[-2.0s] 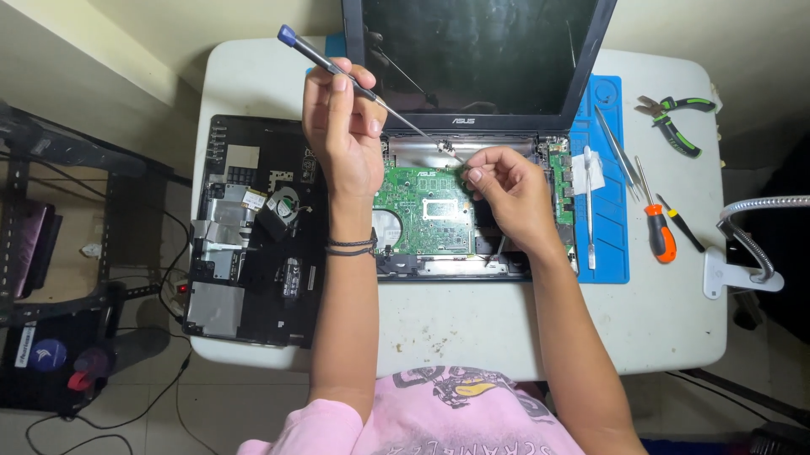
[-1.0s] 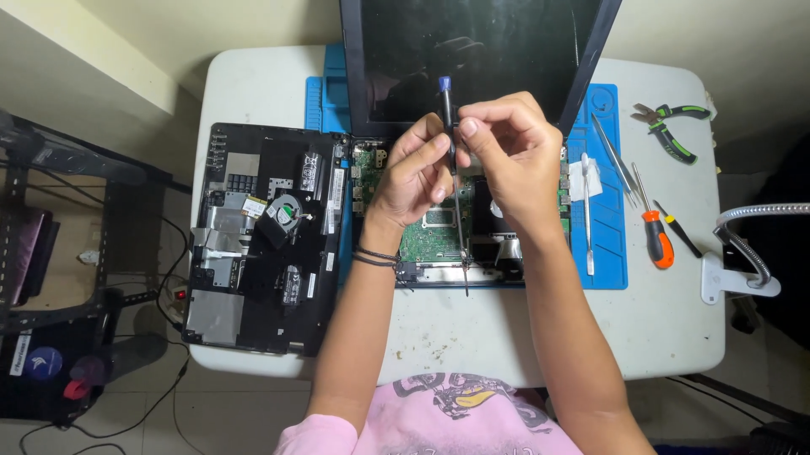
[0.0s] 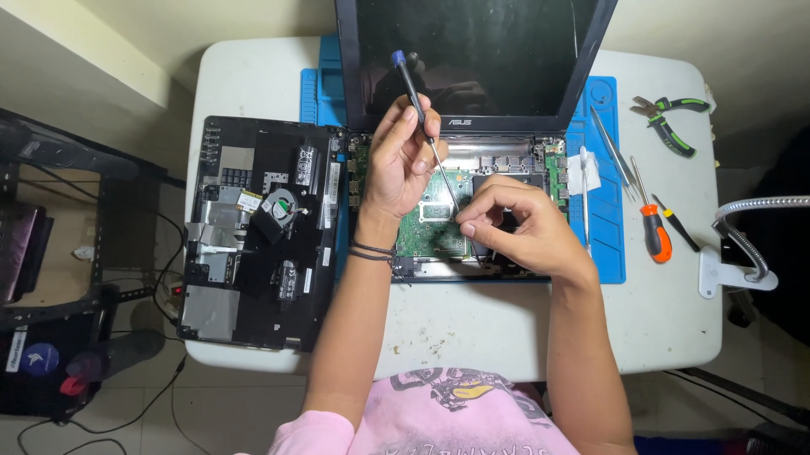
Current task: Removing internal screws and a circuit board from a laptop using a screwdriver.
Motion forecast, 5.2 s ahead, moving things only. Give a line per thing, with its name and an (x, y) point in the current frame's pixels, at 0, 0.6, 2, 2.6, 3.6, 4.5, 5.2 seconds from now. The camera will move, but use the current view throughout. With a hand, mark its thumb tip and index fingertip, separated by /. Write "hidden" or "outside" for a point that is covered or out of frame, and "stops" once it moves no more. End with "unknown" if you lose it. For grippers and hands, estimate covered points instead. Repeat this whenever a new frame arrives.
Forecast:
black precision screwdriver with blue cap: (429, 139) (442, 143) (688, 107) (687, 113) (624, 109) (547, 100) (564, 84)
left hand: (414, 112)/(425, 100) (429, 117)/(438, 106) (474, 137)/(481, 117) (476, 139)/(482, 120) (485, 141)/(495, 114) (557, 90)/(571, 83) (590, 76)/(554, 89)
right hand: (460, 228)/(462, 226) (477, 186)/(477, 167) (654, 115)/(644, 113) (653, 120)/(643, 117) (608, 114)/(595, 120) (549, 129)/(538, 132) (555, 130)/(559, 105)

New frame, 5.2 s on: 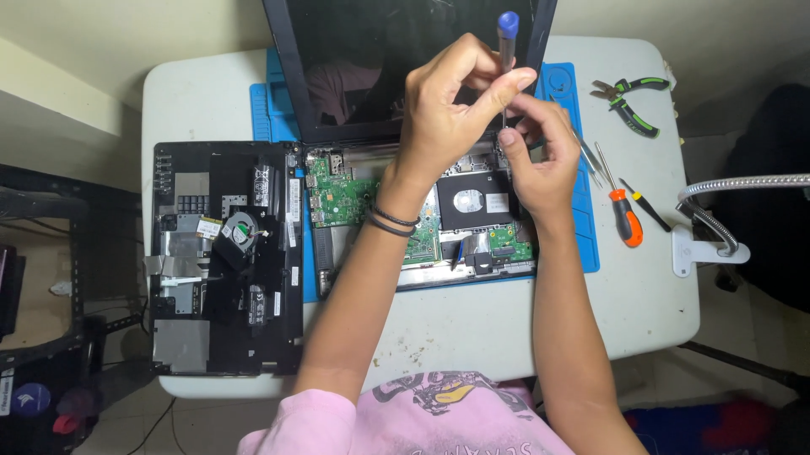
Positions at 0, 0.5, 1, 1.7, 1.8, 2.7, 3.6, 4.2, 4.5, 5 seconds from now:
black precision screwdriver with blue cap: (505, 82) (578, 81) (598, 89) (593, 52) (592, 52) (600, 27) (596, 31) (607, 32) (592, 52) (582, 58)
left hand: (525, 75)/(491, 90) (561, 99)/(570, 85) (565, 112)/(574, 107) (558, 91)/(568, 83) (557, 91)/(567, 84) (593, 52)/(597, 54) (595, 52)/(589, 35) (589, 62)/(597, 44) (541, 110)/(538, 96) (493, 152)/(504, 136)
right hand: (504, 129)/(508, 101) (542, 104)/(538, 118) (602, 58)/(636, 36) outside outside (626, 0)/outside outside (618, 2)/outside (643, 10)/outside (598, 7)/outside

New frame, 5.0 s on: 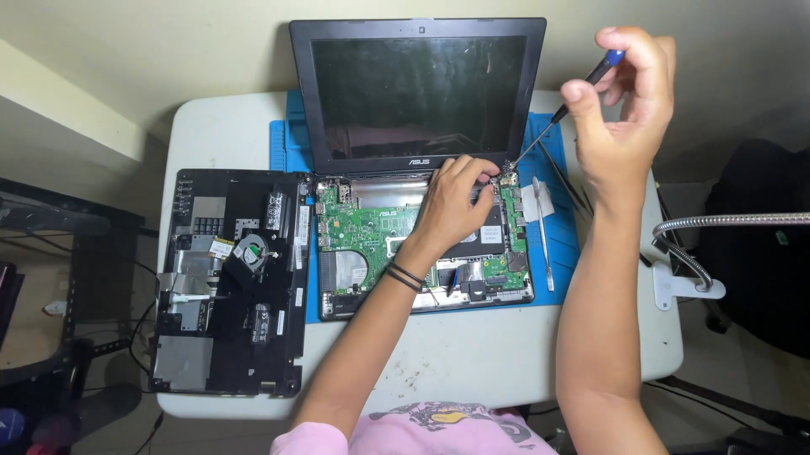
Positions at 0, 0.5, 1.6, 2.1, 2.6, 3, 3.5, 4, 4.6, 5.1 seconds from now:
black precision screwdriver with blue cap: (561, 114) (571, 106) (555, 124) (553, 124) (583, 146) (587, 149) (581, 152) (580, 156) (573, 156) (571, 160)
right hand: (572, 76)/(600, 42) (622, 64)/(635, 15) (555, 96)/(589, 58) (591, 95)/(598, 46) (609, 120)/(659, 95) (624, 124)/(678, 97) (615, 125)/(664, 98) (613, 128)/(649, 106) (602, 131)/(633, 107) (603, 138)/(631, 114)

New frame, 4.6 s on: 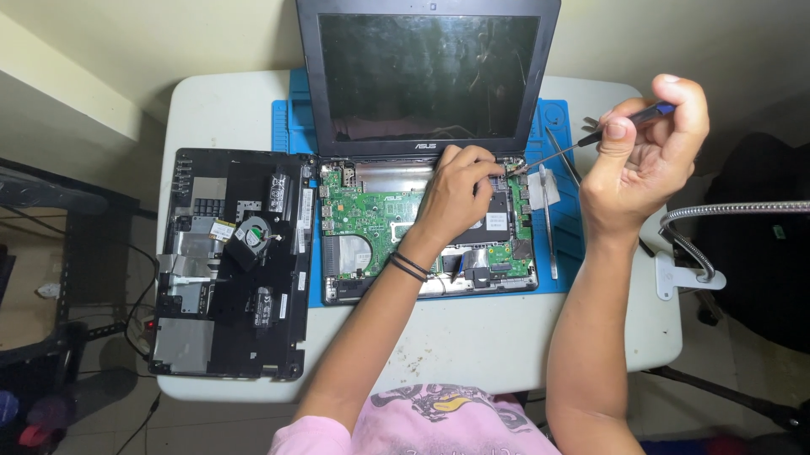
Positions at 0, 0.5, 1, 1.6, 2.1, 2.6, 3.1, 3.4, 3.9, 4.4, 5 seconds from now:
black precision screwdriver with blue cap: (591, 139) (588, 142) (586, 145) (582, 145) (580, 146) (580, 147) (570, 140) (573, 144) (573, 137) (576, 134) (577, 129)
right hand: (623, 113)/(657, 88) (623, 120)/(654, 95) (623, 122)/(652, 99) (615, 123)/(641, 102) (610, 122)/(637, 101) (610, 124)/(638, 102) (591, 120)/(611, 87) (599, 122)/(612, 105) (595, 107)/(618, 82) (600, 104)/(625, 71) (619, 107)/(633, 57)

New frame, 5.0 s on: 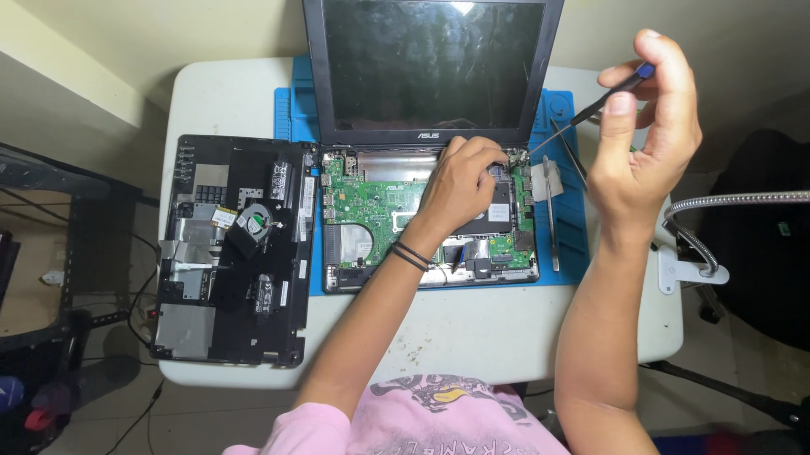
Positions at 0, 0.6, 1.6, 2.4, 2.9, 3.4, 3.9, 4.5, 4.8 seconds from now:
left hand: (481, 170)/(505, 161) (482, 172)/(503, 168) (481, 177)/(505, 163) (442, 122)/(454, 102) (472, 164)/(478, 154) (447, 162)/(449, 152) stops
right hand: (625, 91)/(640, 40) (610, 77)/(645, 41) (628, 78)/(643, 28) (606, 78)/(632, 42) (617, 82)/(623, 42) (584, 84)/(611, 52) (592, 80)/(612, 54) (625, 81)/(634, 25) (581, 81)/(618, 37)

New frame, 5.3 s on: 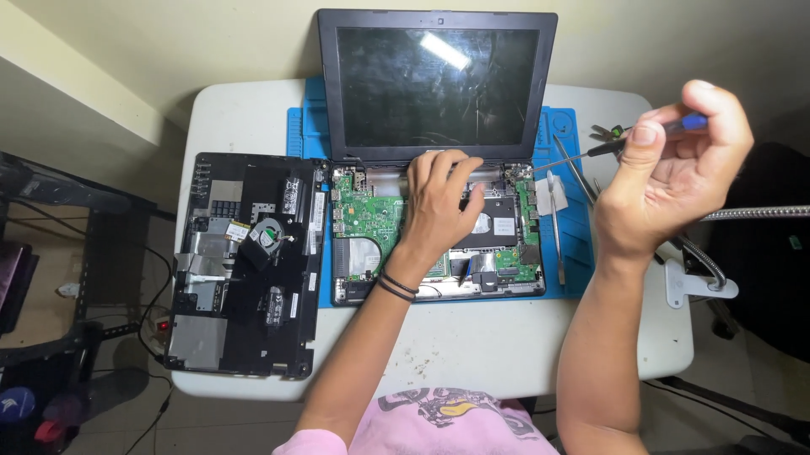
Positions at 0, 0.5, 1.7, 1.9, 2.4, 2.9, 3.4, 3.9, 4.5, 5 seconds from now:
black precision screwdriver with blue cap: (607, 148) (622, 157) (569, 185) (572, 185) (567, 195) (547, 182) (549, 197) (538, 200) (522, 198) (508, 186)
left hand: (478, 186)/(478, 165) (463, 177)/(469, 173) (470, 210)/(473, 202) (471, 211)/(473, 202) (477, 218)/(477, 216) (459, 201)/(468, 199) (466, 209)/(471, 209) (461, 210)/(466, 211) (453, 206)/(461, 205) (443, 197)/(451, 199)
right hand: (655, 119)/(688, 94) (686, 132)/(728, 113) (637, 162)/(653, 149) (641, 162)/(656, 150) (627, 172)/(640, 162) (564, 206)/(573, 185) (534, 254)/(527, 241) (501, 271)/(498, 249) (554, 243)/(545, 232) (541, 232)/(533, 218)

